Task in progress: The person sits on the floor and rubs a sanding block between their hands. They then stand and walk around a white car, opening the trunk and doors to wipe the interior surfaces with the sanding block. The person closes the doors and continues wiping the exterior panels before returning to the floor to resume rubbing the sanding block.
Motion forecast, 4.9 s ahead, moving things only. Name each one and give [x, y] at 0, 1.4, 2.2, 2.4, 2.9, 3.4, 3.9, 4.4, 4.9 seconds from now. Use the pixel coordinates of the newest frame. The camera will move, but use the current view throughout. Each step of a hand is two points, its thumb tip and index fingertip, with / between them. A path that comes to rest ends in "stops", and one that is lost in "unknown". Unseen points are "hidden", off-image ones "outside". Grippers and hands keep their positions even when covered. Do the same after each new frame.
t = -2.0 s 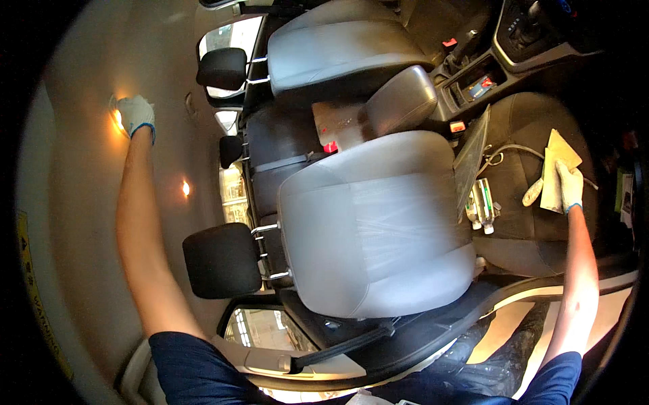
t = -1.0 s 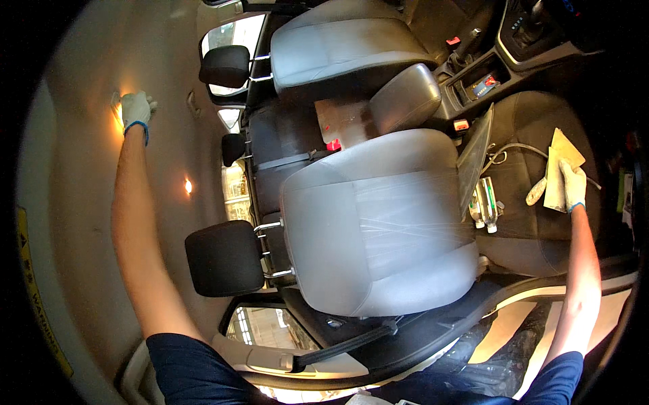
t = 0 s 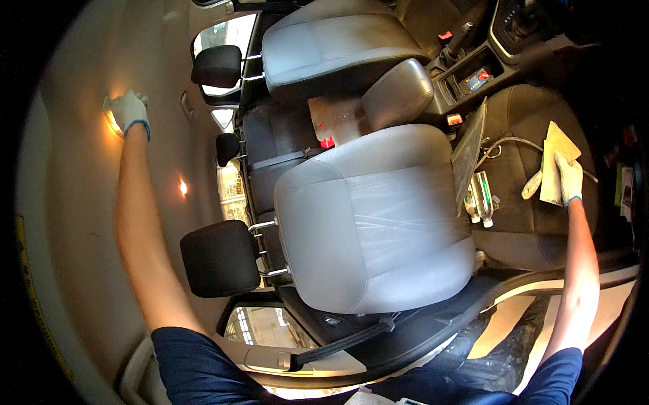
yellowish plastic filler spreader: [551, 174] [549, 176] [541, 292] [541, 301] [544, 348] [503, 388] [482, 383] [426, 376] [435, 361]
wide putty knife with handle: [563, 145] [562, 146] [559, 267] [562, 280] [570, 339] [526, 380] [501, 385] [437, 379] [439, 359]
left hand: [130, 93]/[136, 97] [344, 260]/[332, 250] [346, 259]/[335, 253] [348, 251]/[335, 242] [543, 299]/[540, 276] [512, 388]/[514, 379] [484, 386]/[488, 369] [420, 379]/[425, 367] [430, 366]/[427, 353]
right hand: [559, 156]/[558, 156] [558, 156]/[555, 158] [559, 279]/[555, 271] [556, 293]/[554, 285] [556, 347]/[556, 339] [520, 390]/[523, 380] unknown

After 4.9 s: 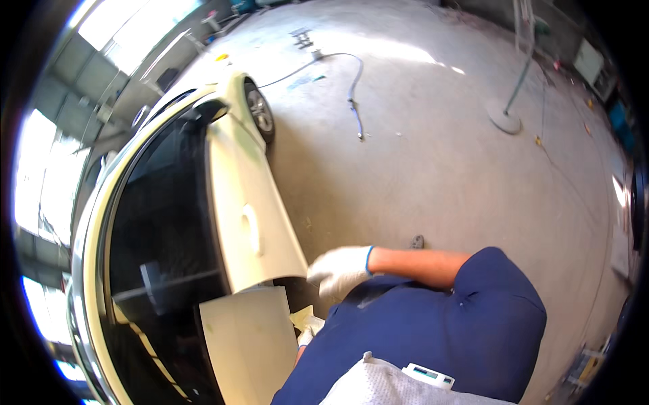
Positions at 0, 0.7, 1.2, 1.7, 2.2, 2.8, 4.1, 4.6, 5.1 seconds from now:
yellowish plastic filler spreader: [312, 324] [353, 171] [354, 83] [342, 58] [323, 29] [311, 32] [294, 33] [296, 35] [296, 26]
wide putty knife with handle: [301, 318] [345, 158] [353, 77] [337, 56] [319, 28] [305, 33] [296, 36] [297, 37] [296, 29]
white car front door: [218, 208] [196, 207] [196, 207] [196, 207] [196, 207] [196, 207] hidden hidden hidden
left hand: [311, 326]/[310, 335] [350, 164]/[350, 170] [353, 77]/[349, 82] [340, 55]/[338, 60] [320, 27]/[319, 31] [306, 31]/[307, 34] [295, 30]/[297, 31] [296, 33]/[297, 34] [296, 23]/[298, 25]
right hand: [335, 285]/[334, 279] [448, 148]/[450, 152] [460, 114]/[462, 117] [410, 35]/[411, 37] [375, 17]/[377, 19] [319, 1]/[320, 3] [283, 34]/[284, 36] [283, 41]/[285, 43] [273, 28]/[273, 28]

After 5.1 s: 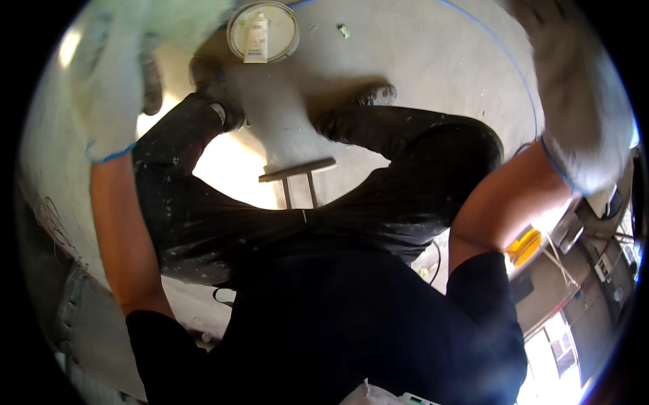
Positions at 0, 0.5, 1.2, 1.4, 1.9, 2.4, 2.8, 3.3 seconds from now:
yellowish plastic filler spreader: [167, 20] [176, 133] [193, 119] [214, 138] [222, 91] [190, 124] [255, 67] [217, 131]
wide putty knife with handle: outside [120, 71] [143, 78] [184, 83] [196, 118] [203, 165] [204, 152] [200, 149]
left hand: [121, 8]/[134, 26] [151, 153]/[161, 133] [181, 139]/[193, 145] [201, 145]/[211, 133] [231, 153]/[232, 130] [228, 187]/[222, 162] [225, 189]/[224, 169] [217, 175]/[221, 167]

